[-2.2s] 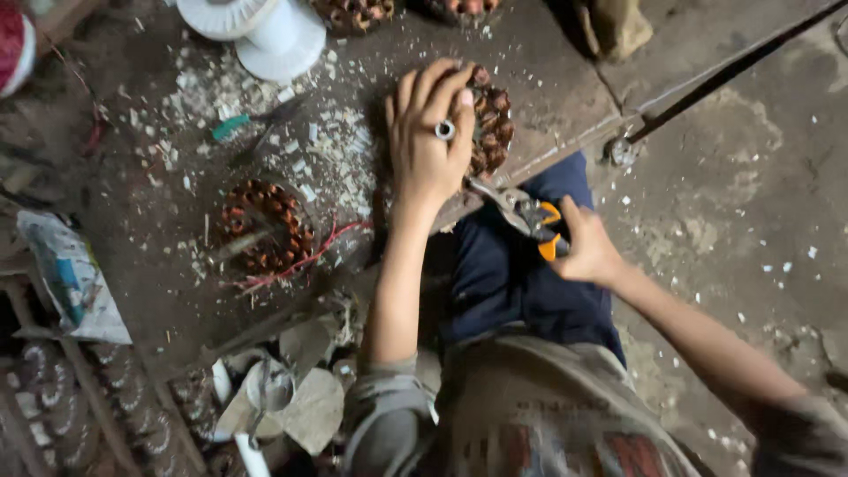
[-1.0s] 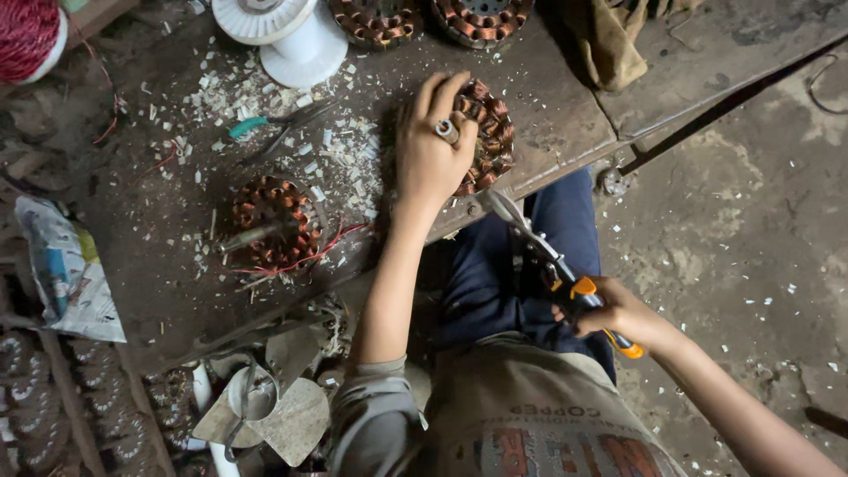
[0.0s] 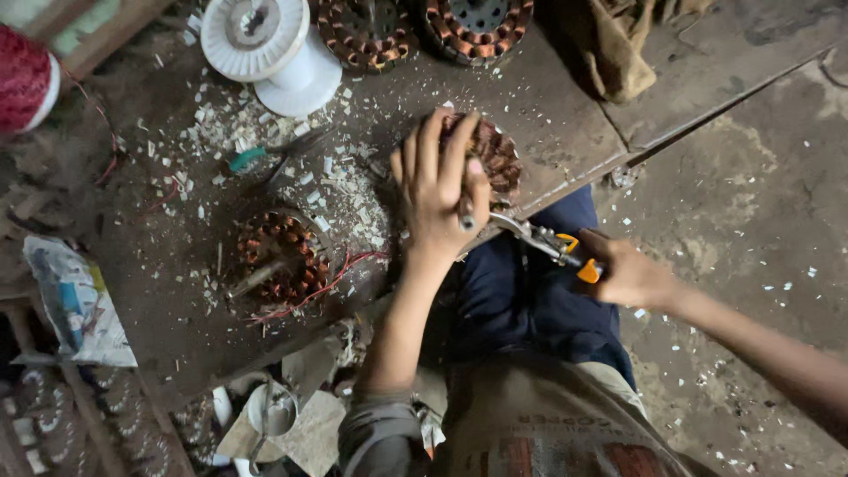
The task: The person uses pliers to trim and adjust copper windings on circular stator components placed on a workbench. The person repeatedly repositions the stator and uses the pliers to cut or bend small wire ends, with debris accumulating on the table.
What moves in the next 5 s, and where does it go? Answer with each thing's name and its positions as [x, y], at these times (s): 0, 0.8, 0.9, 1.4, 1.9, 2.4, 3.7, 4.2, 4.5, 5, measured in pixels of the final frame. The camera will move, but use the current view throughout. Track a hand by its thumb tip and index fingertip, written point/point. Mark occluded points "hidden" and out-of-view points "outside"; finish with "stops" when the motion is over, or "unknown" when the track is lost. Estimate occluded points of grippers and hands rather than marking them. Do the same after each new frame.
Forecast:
copper-wound stator with shaft: [462, 168] [465, 171] [459, 168] [462, 171] [461, 166] [487, 161] [472, 164] [478, 170] [498, 169] [485, 155]
orange-handled snips: [556, 249] [535, 245] [538, 243] [574, 271] [567, 244] [550, 236] [578, 281] [562, 239] [552, 244] [560, 234]
left hand: [473, 159]/[470, 112] [459, 143]/[471, 115] [458, 141]/[467, 116] [466, 142]/[467, 89] [464, 155]/[471, 106] [473, 159]/[505, 112] [479, 135]/[474, 90] [481, 157]/[490, 108] [491, 161]/[520, 118] [488, 142]/[510, 100]
right hand: [580, 286]/[573, 241] [548, 265]/[563, 243] [558, 273]/[566, 244] [588, 316]/[573, 281] [583, 286]/[578, 236] [574, 264]/[582, 226] [589, 327]/[576, 309] [585, 281]/[581, 221] [563, 274]/[573, 242] [573, 269]/[582, 224]

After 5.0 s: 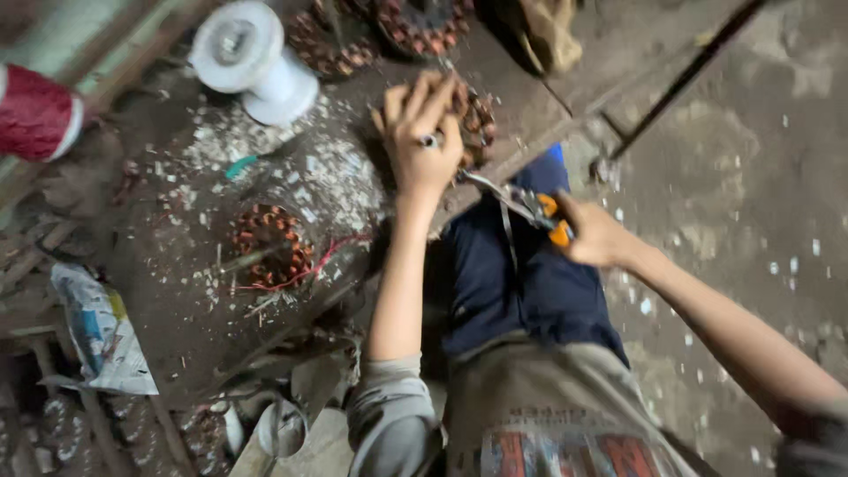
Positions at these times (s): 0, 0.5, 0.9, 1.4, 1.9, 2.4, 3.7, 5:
copper-wound stator with shaft: [444, 130] [449, 139] [442, 132] [442, 137] [436, 136] [443, 144] [468, 133] [479, 145]
orange-handled snips: [535, 211] [530, 216] [540, 207] [527, 211] [549, 237] [559, 234] [537, 221] [534, 210]
left hand: [445, 119]/[455, 81] [447, 121]/[456, 86] [439, 111]/[445, 82] [441, 115]/[447, 85] [439, 107]/[427, 71] [461, 112]/[454, 89] [462, 135]/[487, 86] [462, 133]/[490, 90]
right hand: [552, 241]/[554, 200] [546, 238]/[554, 208] [557, 237]/[556, 194] [541, 234]/[550, 203] [570, 281]/[556, 247] [573, 269]/[564, 266] [553, 242]/[557, 204] [546, 229]/[559, 199]

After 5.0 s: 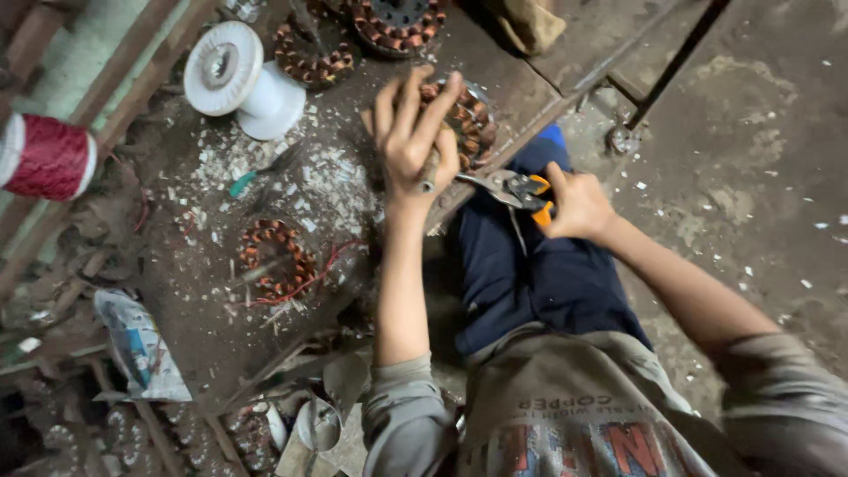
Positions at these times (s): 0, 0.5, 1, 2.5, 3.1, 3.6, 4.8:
copper-wound stator with shaft: [445, 127] [433, 114] [429, 115] [414, 111] stops
orange-handled snips: [523, 193] [526, 183] [517, 174] [550, 239] [536, 251] [508, 252] [547, 216]
left hand: [433, 119]/[452, 73] [427, 110]/[445, 60] [425, 80]/[431, 47] [473, 309]/[443, 276] [473, 311]/[418, 266] [536, 285]/[503, 224] [468, 93]/[441, 33]
right hand: [536, 212]/[548, 181] [548, 206]/[546, 165] [536, 190]/[551, 152] [542, 290]/[539, 233] [526, 299]/[524, 242] [524, 289]/[511, 233] [549, 273]/[560, 269]

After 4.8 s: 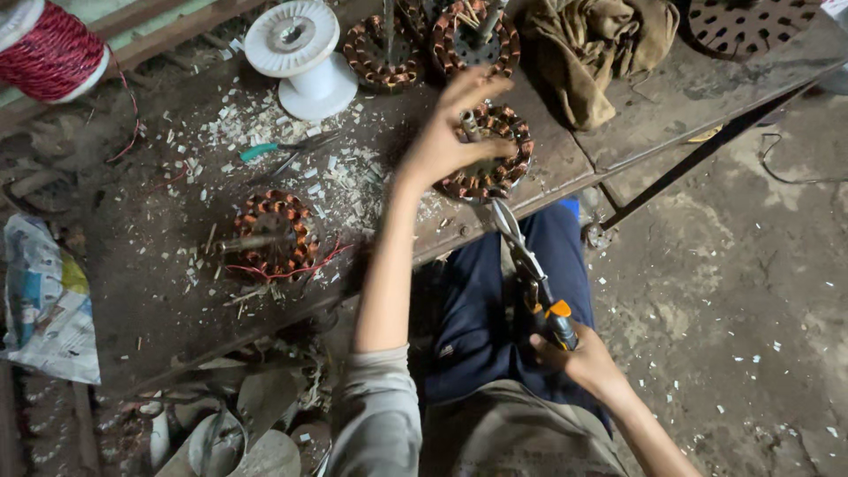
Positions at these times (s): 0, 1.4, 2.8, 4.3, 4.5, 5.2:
copper-wound stator with shaft: [481, 151] [492, 149] [509, 148] [536, 164] [523, 165] [530, 173]
orange-handled snips: [539, 285] [570, 270] [548, 293] [553, 260] [560, 262] [540, 264]
left hand: [514, 152]/[503, 90] [491, 136]/[470, 98] [486, 161]/[496, 117] [493, 155]/[509, 110] [494, 141]/[502, 96] [494, 165]/[508, 121]
right hand: [532, 341]/[539, 339] [580, 306]/[589, 272] [573, 319]/[571, 280] [569, 286]/[588, 260] [582, 303]/[590, 255] [560, 288]/[575, 263]

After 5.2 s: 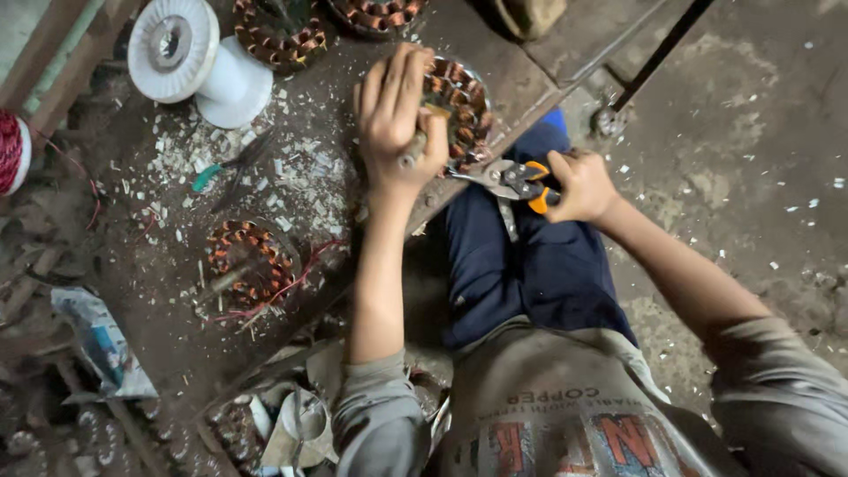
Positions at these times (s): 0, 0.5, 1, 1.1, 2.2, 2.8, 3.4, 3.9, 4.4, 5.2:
copper-wound stator with shaft: [435, 113] [421, 126] [426, 101] [413, 98] [398, 107] [404, 104] [408, 102] [409, 103] [434, 92] [433, 90]
orange-handled snips: [519, 183] [534, 197] [517, 169] [513, 171] [569, 222] [520, 217] [539, 212] [526, 168] [521, 174] [541, 170]
left hand: [419, 101]/[415, 46] [414, 91]/[414, 38] [411, 81]/[406, 27] [409, 69]/[404, 24] [401, 65]/[401, 28] [413, 62]/[415, 9] [419, 64]/[414, 16] [416, 102]/[417, 37] [426, 84]/[445, 28] [439, 86]/[453, 12]
right hand: [546, 203]/[556, 173] [557, 228]/[553, 177] [534, 189]/[549, 159] [534, 203]/[545, 160] [577, 232]/[609, 192] [535, 278]/[521, 248] [555, 266]/[542, 241] [547, 202]/[550, 159] [537, 199]/[540, 157] [561, 199]/[559, 149]

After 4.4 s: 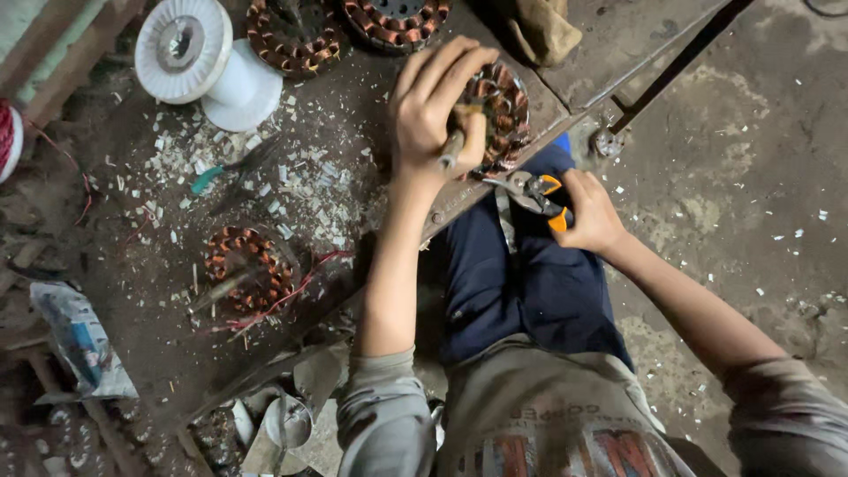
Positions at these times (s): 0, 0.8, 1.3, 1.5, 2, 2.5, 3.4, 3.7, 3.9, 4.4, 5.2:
copper-wound stator with shaft: [474, 117] [475, 115] [497, 98] [494, 105] [514, 94] [510, 107] [470, 141] [467, 154] [467, 154] [467, 154] [472, 108]
orange-handled snips: [538, 197] [558, 195] [542, 184] [538, 180] [551, 196] [529, 182] [617, 253] [590, 284] [541, 279] [575, 265] [559, 232]
left hand: [457, 107]/[481, 56] [471, 109]/[491, 42] [470, 95]/[496, 43] [469, 82]/[495, 28] [492, 95]/[517, 37] [471, 68]/[499, 20] [466, 104]/[429, 54] [585, 328]/[546, 257] [594, 322]/[567, 256] [587, 300]/[564, 269] [493, 61]/[487, 27]
right hand: [552, 223]/[557, 182] [577, 224]/[576, 175] [554, 214]/[569, 179] [554, 220]/[563, 179] [562, 221]/[572, 181] [529, 199]/[553, 177] [581, 284]/[603, 245] [569, 312]/[574, 270] [561, 304]/[557, 255] [549, 289]/[552, 257] [563, 292]/[572, 278]

